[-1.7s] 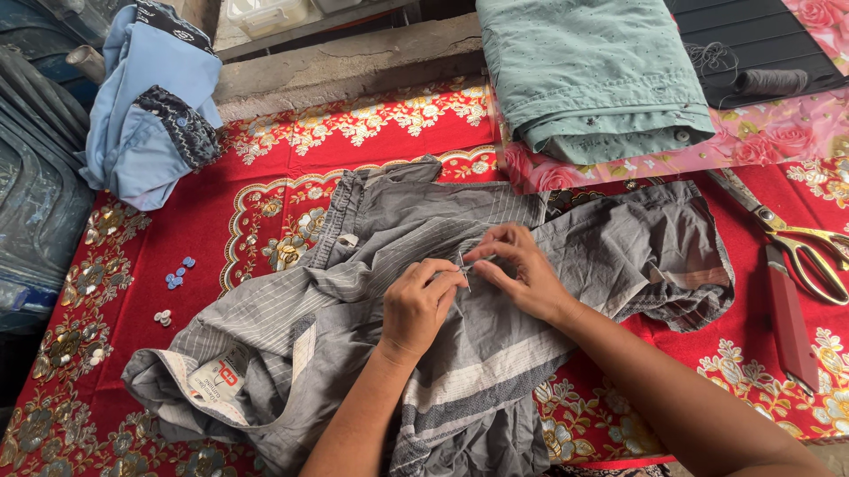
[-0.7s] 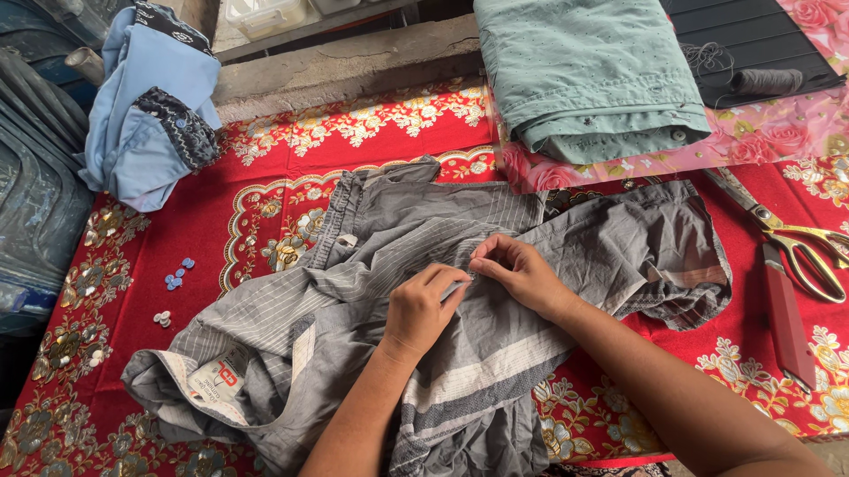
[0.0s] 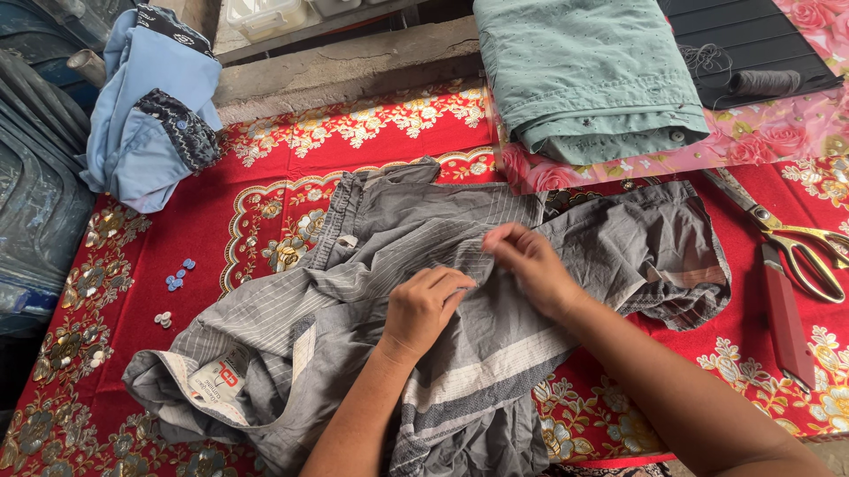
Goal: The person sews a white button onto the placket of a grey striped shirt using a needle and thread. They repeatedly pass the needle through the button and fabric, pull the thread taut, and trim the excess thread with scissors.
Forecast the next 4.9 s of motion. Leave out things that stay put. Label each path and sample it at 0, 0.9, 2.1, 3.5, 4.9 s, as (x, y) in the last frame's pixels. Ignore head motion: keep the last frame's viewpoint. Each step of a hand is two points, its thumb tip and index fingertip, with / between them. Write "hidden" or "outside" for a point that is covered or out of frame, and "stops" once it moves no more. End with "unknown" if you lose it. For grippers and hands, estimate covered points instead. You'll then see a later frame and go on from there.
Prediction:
needle with thread: (483, 246) (562, 191) (613, 209) (481, 273) (483, 245)
left hand: (463, 292)/(467, 283) (442, 267)/(435, 261) (439, 264)/(430, 259) (421, 252)/(420, 253) (440, 279)/(430, 245)
right hand: (492, 246)/(490, 244) (566, 190)/(570, 195) (652, 227)/(648, 226) (487, 276)/(484, 277) (493, 247)/(492, 245)

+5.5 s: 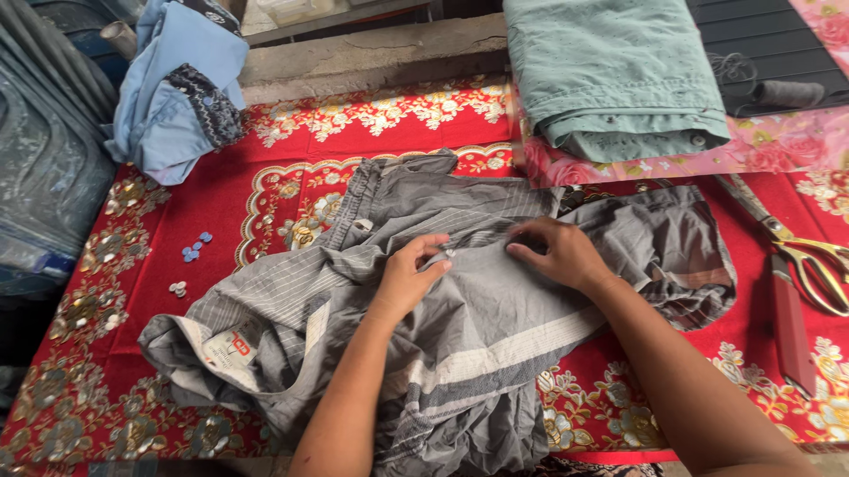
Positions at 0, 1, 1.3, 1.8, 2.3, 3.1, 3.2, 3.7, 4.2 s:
grey striped shirt: (438, 302) (445, 295) (433, 298) (435, 303) (440, 283) (436, 295) (429, 295) (435, 313) (452, 310)
left hand: (449, 265)/(446, 237) (457, 265)/(451, 246) (410, 233)/(402, 220) (326, 264)/(321, 265) (212, 260)/(200, 256) (215, 268)/(209, 265) (215, 269)/(206, 271) (352, 206)/(348, 204) (495, 250)/(488, 251)
right hand: (515, 242)/(520, 224) (527, 233)/(530, 223) (512, 244)/(505, 239) (426, 218)/(414, 221) (331, 246)/(324, 245) (331, 245)/(327, 247) (339, 236)/(335, 241) (561, 181)/(542, 177) (567, 219)/(555, 214)

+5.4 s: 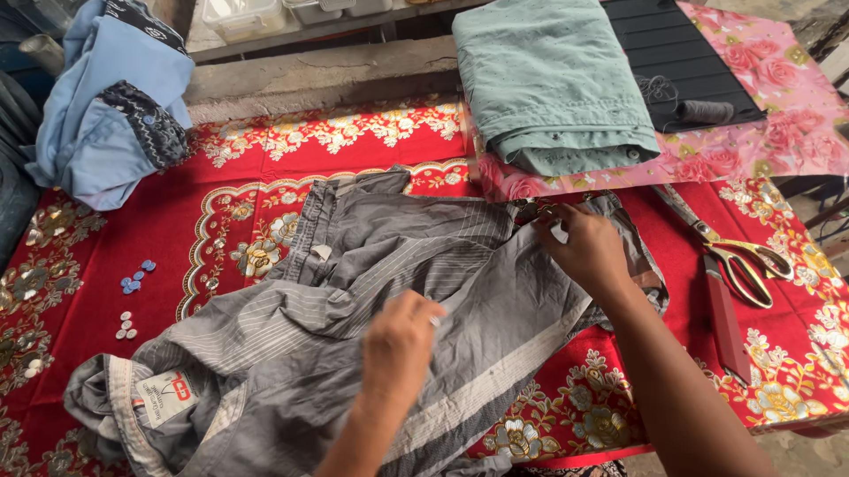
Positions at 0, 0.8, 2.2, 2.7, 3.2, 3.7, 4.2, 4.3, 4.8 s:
grey striped shirt: (378, 338) (414, 351) (403, 354) (400, 353) (409, 351) (402, 346) (392, 367) (386, 362) (378, 348)
left hand: (430, 322)/(437, 312) (302, 287)/(301, 277) (343, 356)/(333, 349) (290, 299)/(285, 295) (317, 308)/(308, 302) (138, 323)/(135, 316) (147, 315)/(134, 304) (204, 293)/(192, 282) (461, 326)/(452, 316)
right hand: (538, 232)/(543, 219) (335, 295)/(336, 299) (381, 313)/(377, 282) (388, 308)/(388, 303) (393, 310)/(391, 305) (371, 290)/(366, 284) (373, 270)/(362, 269) (386, 270)/(373, 269) (554, 254)/(548, 243)

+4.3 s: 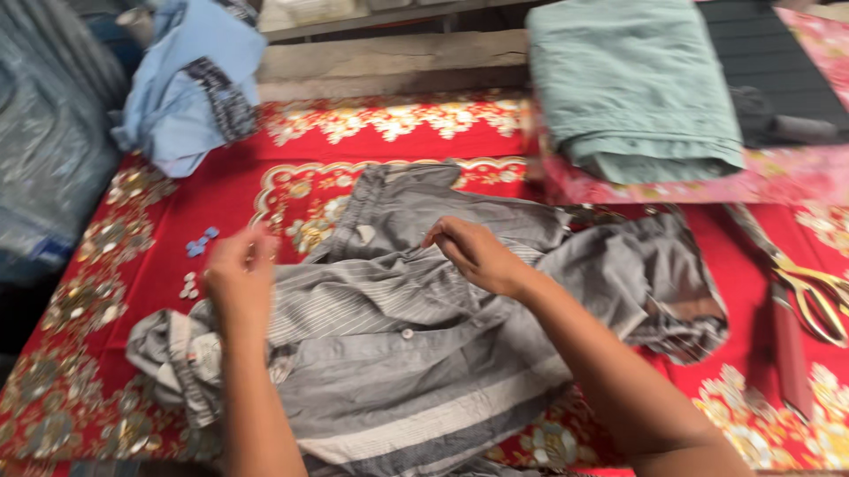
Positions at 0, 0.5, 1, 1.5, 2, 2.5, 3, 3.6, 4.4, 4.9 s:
grey striped shirt: (431, 334) (423, 319) (451, 312) (442, 319) (431, 330) (418, 321) (412, 318) (435, 334) (444, 332) (443, 334)
needle with thread: hidden hidden hidden hidden hidden hidden hidden (516, 276) (499, 288) (579, 218)
white button: hidden hidden hidden hidden hidden (455, 284) (449, 284) (471, 295) stops
left hand: (269, 240)/(260, 228) (510, 311)/(503, 300) (538, 306)/(529, 290) (525, 305)/(510, 294) (481, 299)/(470, 291) (456, 294)/(451, 282) (448, 294)/(440, 284) (469, 308)/(464, 282) (467, 298)/(468, 280) (464, 297)/(467, 283)
right hand: (443, 244)/(430, 240) (618, 253)/(612, 241) (801, 311)/(844, 287) (804, 274)/(823, 259) (619, 238)/(615, 230) (620, 238)/(624, 228) (644, 240)/(646, 228) (524, 281)/(524, 276) (512, 302)/(507, 289) (593, 231)/(587, 219)

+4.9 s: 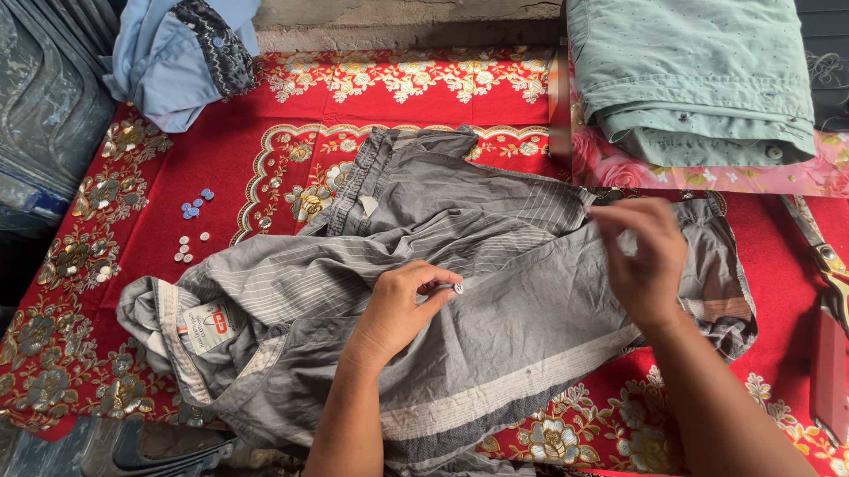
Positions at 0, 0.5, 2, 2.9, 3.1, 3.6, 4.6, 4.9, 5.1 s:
needle with thread: (588, 211) (478, 293) (568, 231) (548, 240) (590, 238) (625, 274) (548, 39) (519, 10) outside
gold-handled scissors: (830, 261) (830, 261) (830, 261) (830, 261) (830, 261) (830, 261) (836, 281) outside (729, 389)
white button: (458, 288) (466, 295) (457, 281) hidden hidden hidden (480, 325) stops
left hand: (455, 293)/(458, 278) (467, 310)/(462, 290) (456, 290)/(447, 278) (498, 287)/(498, 286) (501, 282)/(502, 270) (610, 295)/(607, 283) (528, 70)/(540, 50) (520, 52)/(529, 27) (546, 40)/(558, 12)
right hand: (603, 225)/(596, 213) (504, 302)/(492, 291) (579, 235)/(579, 229) (577, 259)/(560, 242) (616, 251)/(614, 231) (643, 293)/(646, 257) outside (829, 427)/outside (710, 423)/(742, 353)

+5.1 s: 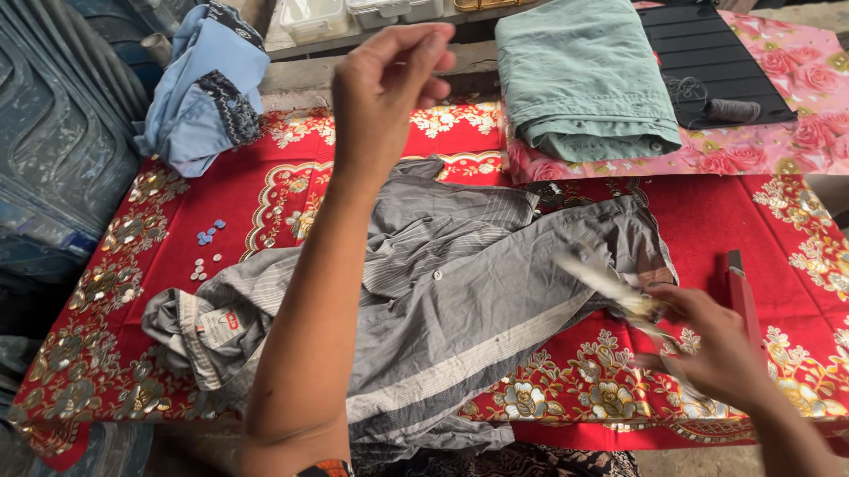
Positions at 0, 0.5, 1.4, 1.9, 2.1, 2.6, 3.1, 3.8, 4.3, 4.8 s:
needle with thread: (443, 21) (476, 14) (478, 30) (533, 97) (521, 158) (433, 213) (400, 228) (466, 214) (481, 228) (481, 236)
gold-handled scissors: (631, 302) (482, 284) (544, 276) (596, 272) stops
left hand: (437, 42)/(446, 32) (468, 38)/(482, 25) (471, 59)/(479, 52) (517, 133)/(526, 125) (504, 176)/(515, 171) (431, 226)/(440, 217) (403, 247)/(411, 240) (455, 224)/(460, 215) (471, 236)/(470, 229) (475, 239)/(475, 230)
right hand: (644, 359)/(658, 296) (500, 336)/(504, 274) (564, 296)/(577, 267) (567, 274)/(549, 262) (531, 231)/(496, 229) (561, 203)/(551, 198) (580, 200)/(575, 191) (515, 224)/(505, 218) (498, 234)/(495, 227) (486, 243)/(486, 243)

